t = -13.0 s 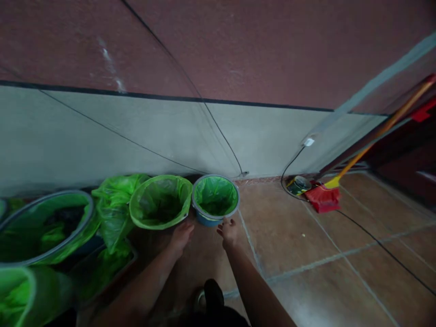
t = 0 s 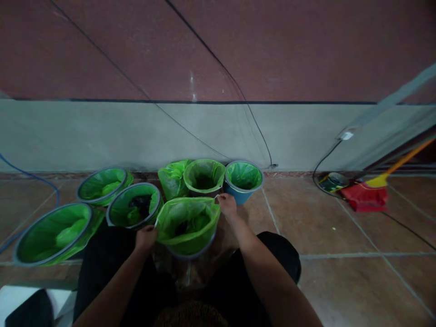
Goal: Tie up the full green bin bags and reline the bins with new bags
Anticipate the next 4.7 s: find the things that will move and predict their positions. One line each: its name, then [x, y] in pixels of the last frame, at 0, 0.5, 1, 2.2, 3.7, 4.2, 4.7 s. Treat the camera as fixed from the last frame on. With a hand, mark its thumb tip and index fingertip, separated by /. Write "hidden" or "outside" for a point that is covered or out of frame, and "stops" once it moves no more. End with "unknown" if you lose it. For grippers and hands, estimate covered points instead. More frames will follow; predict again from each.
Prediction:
green drawstring bin bag: [188, 224] [192, 229] [190, 238] [188, 242] [192, 238] [190, 237] [193, 240]
left hand: [159, 230]/[158, 230] [169, 213]/[168, 213] [191, 202]/[192, 204] [189, 219]/[188, 223] [189, 220]/[188, 228] [189, 225]/[188, 224] [192, 228]/[193, 226]
right hand: [218, 197]/[215, 199] [207, 193]/[209, 197] [185, 228]/[184, 232] [193, 231]/[188, 222] [193, 223]/[193, 203] [200, 234]/[200, 239] [194, 224]/[187, 227]

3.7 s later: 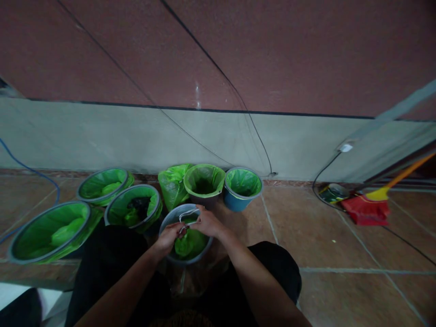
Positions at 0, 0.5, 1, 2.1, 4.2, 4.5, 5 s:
left hand: [187, 223]/[185, 232] [187, 229]/[186, 228] [189, 233]/[191, 230] [184, 227]/[186, 229] [184, 221]/[182, 231] [189, 227]/[189, 225] [188, 226]/[190, 230]
right hand: [190, 227]/[192, 207] [197, 239]/[196, 243] [192, 228]/[184, 230] [195, 217]/[192, 218] unknown

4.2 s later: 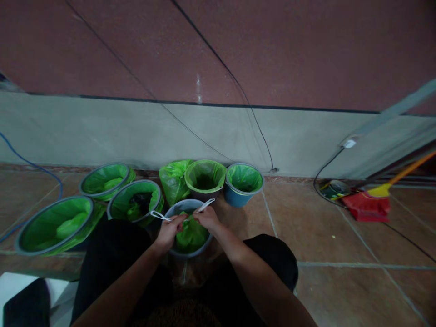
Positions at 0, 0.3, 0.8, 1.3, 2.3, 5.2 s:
left hand: [185, 216]/[183, 225] [190, 221]/[191, 219] [190, 220]/[191, 225] [190, 221]/[186, 220] [189, 221]/[187, 224] unknown

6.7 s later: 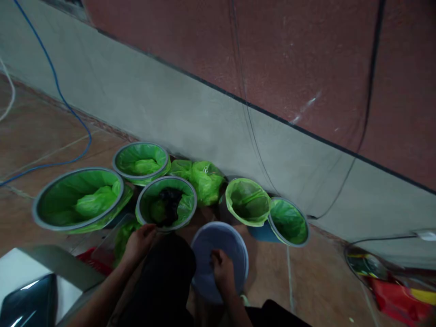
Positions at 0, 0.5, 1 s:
left hand: [156, 230]/[158, 228] [132, 249]/[128, 245] [133, 235]/[132, 235]
right hand: [213, 255]/[209, 253] [209, 270]/[208, 269] [209, 272]/[210, 273]

